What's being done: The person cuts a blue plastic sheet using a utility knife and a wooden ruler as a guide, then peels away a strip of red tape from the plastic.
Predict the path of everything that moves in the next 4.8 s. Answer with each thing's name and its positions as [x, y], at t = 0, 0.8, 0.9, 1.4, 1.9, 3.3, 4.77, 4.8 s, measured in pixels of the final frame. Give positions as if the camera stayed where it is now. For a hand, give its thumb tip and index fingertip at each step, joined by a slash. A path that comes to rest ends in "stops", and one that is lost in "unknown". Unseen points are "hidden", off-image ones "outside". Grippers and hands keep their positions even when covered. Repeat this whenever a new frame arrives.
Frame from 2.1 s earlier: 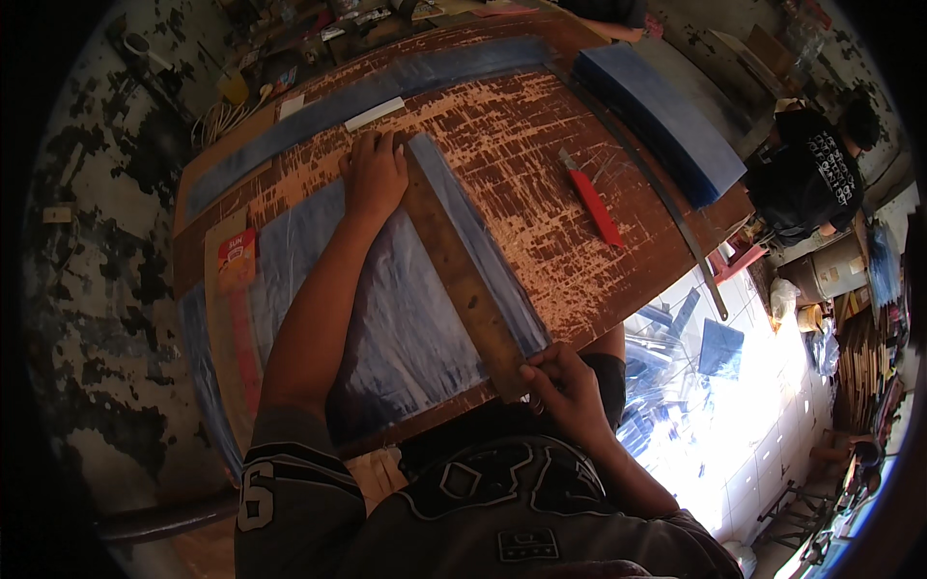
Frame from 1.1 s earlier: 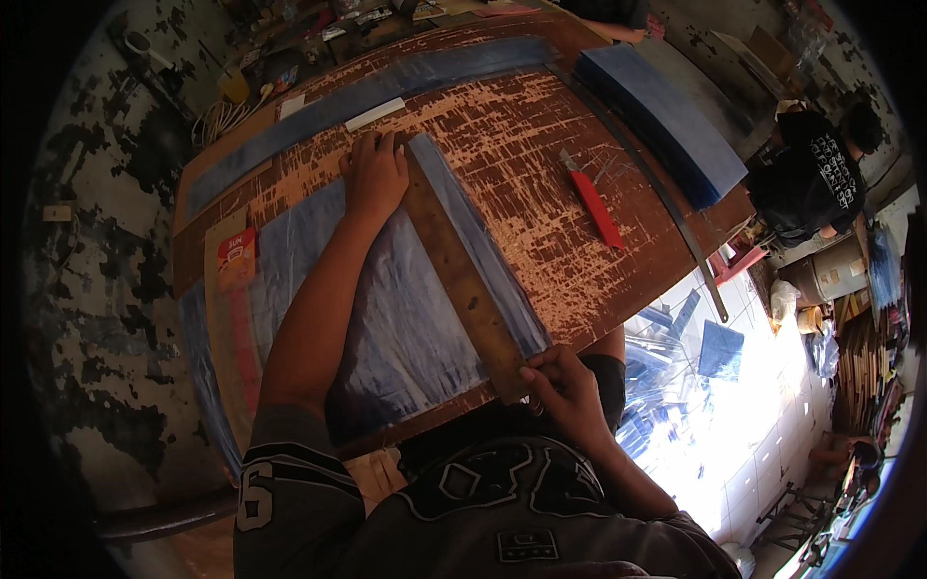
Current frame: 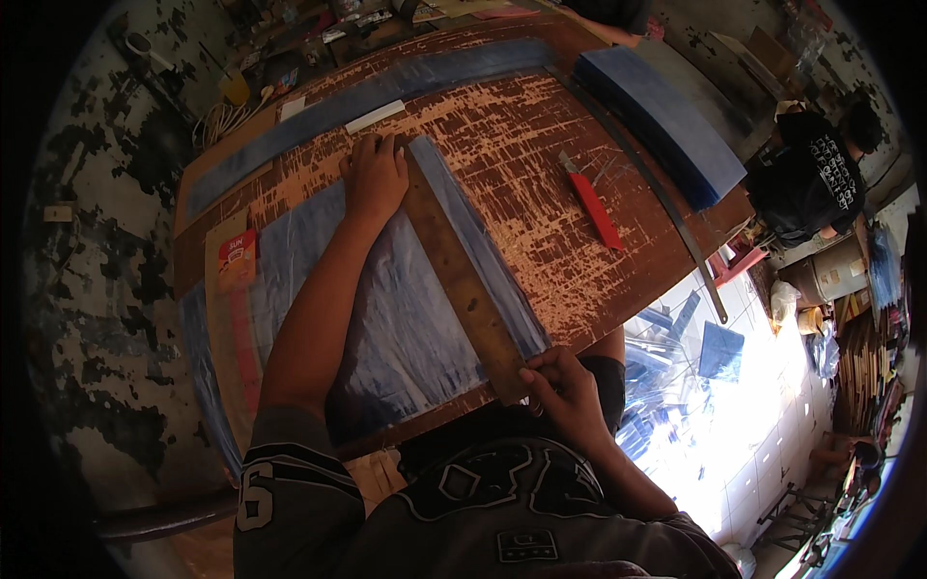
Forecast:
right hand: [525, 375]/[532, 371] [546, 378]/[540, 367] [554, 375]/[550, 364] [580, 365]/[582, 368] [598, 221]/[625, 190] [589, 219]/[607, 203] stops

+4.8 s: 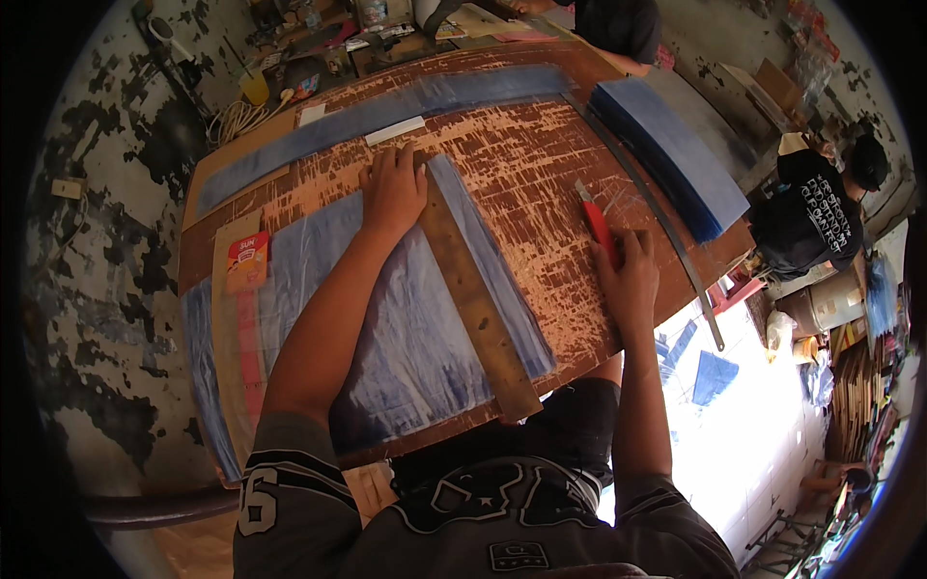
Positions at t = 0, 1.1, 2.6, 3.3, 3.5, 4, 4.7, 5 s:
left hand: [420, 170]/[409, 142] [420, 169]/[410, 145] [419, 170]/[410, 164] stops

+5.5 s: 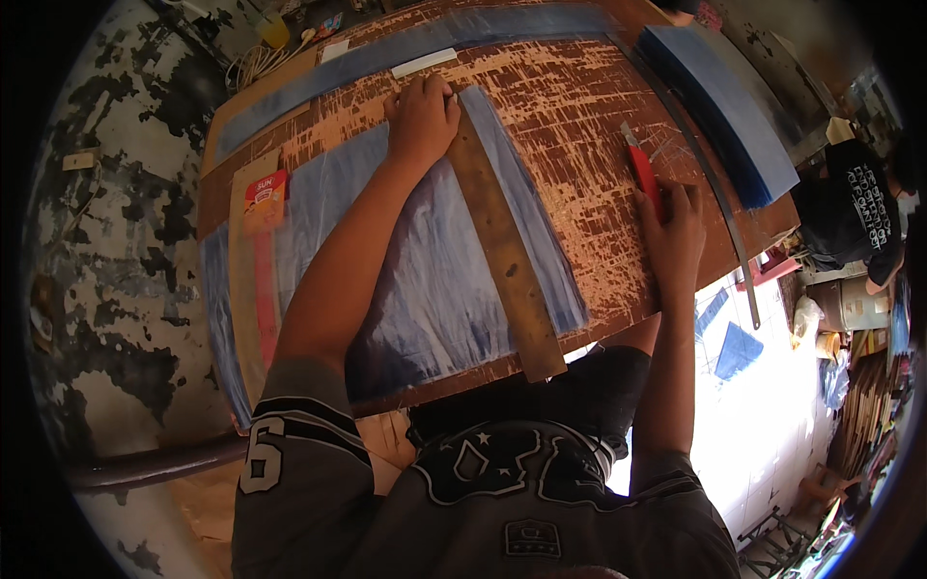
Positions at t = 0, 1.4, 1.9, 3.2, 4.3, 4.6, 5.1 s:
red utility knife: [643, 171] [599, 350] [605, 341] stops
brown wooden ruler: [500, 236] [504, 258] [506, 259] [503, 247] stops
right hand: [642, 195]/[661, 185] [562, 363]/[569, 356] stops

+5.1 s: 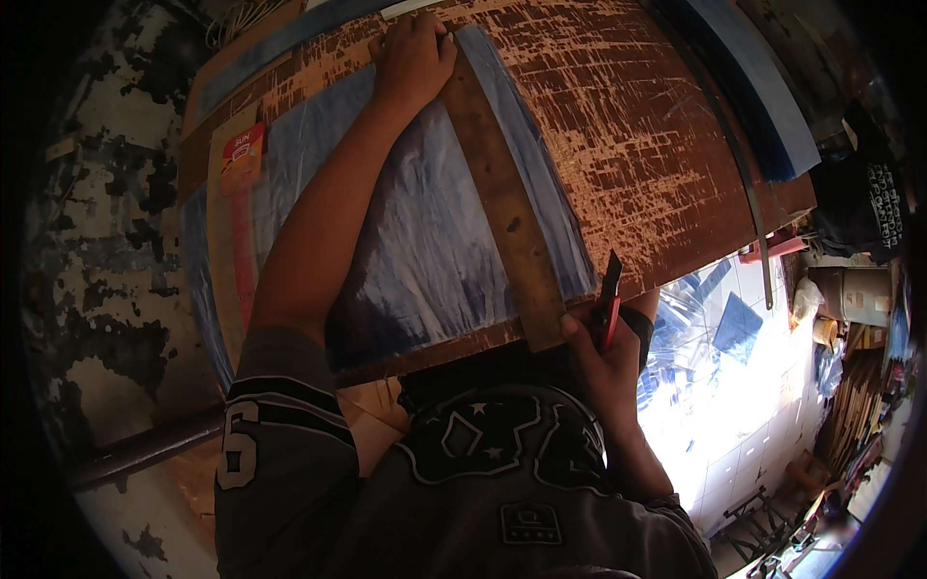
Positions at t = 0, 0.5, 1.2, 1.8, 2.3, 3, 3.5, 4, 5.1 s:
red utility knife: [610, 304] [610, 302] [620, 261] [618, 239] [690, 227] [828, 380] [829, 374] [806, 326] [684, 159]
right hand: [567, 322]/[569, 321] [566, 322]/[569, 320] [577, 274]/[606, 260] [588, 247]/[605, 250] [639, 230]/[647, 243] [820, 346]/[814, 342] [813, 342]/[815, 337] [802, 306]/[794, 295] [670, 157]/[685, 159]

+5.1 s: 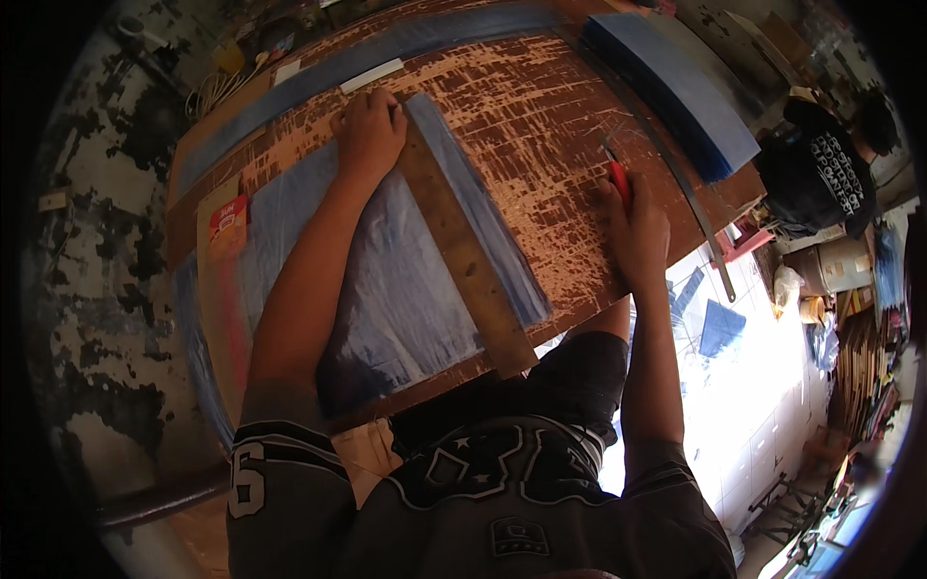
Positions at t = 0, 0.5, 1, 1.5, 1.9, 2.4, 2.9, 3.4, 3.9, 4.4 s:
red utility knife: [620, 182] [612, 179] [611, 181] [620, 198] [589, 326] [577, 320] stops
right hand: [605, 183]/[622, 182] [599, 187]/[621, 179] [598, 188]/[621, 179] [604, 206]/[621, 199] [543, 339]/[563, 328] [531, 344]/[553, 334] stops

